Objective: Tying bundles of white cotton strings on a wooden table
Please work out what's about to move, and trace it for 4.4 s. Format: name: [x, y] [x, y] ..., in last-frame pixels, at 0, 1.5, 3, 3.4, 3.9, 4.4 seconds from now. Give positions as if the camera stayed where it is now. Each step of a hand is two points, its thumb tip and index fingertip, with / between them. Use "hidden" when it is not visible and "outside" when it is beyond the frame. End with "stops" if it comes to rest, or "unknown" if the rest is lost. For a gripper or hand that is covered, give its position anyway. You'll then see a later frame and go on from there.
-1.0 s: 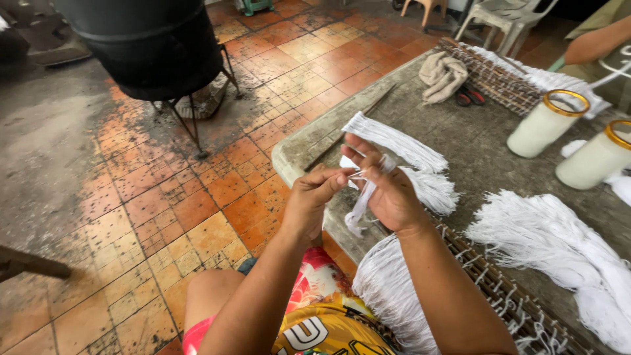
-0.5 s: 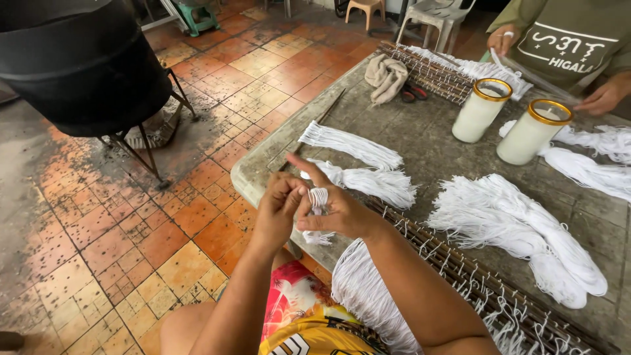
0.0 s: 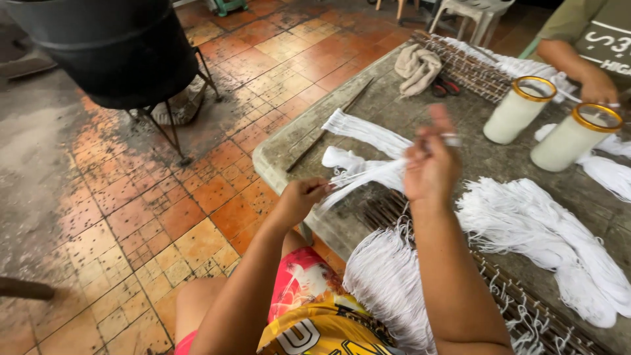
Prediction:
small looped bunch of white strings: [389, 170] [349, 193] [354, 187] [357, 188] [342, 181] [355, 187]
left hand: [333, 190]/[333, 190] [338, 164]/[338, 164] [351, 171]/[348, 171] [230, 125]/[228, 128] [306, 159]/[305, 166] [285, 167]/[287, 168]
right hand: [430, 127]/[441, 109] [352, 167]/[346, 168] [372, 160]/[353, 163] [380, 161]/[365, 164] [317, 178]/[316, 163] [363, 147]/[361, 153]

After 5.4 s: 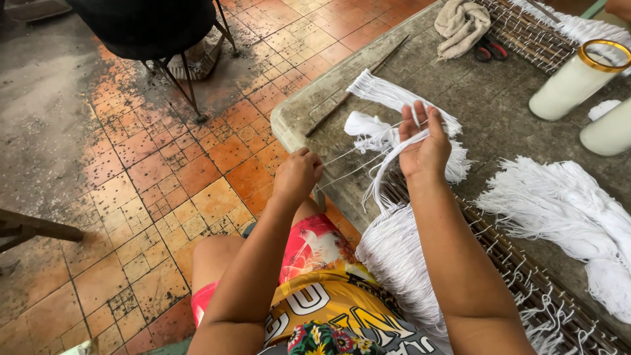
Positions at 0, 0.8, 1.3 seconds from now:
single white cotton string: [345, 164] [356, 169] [327, 145]
left hand: [324, 168]/[317, 167] [333, 185]/[327, 183] [286, 168]/[282, 167]
right hand: [436, 107]/[430, 109] [437, 106]/[434, 109] [415, 104]/[417, 106]

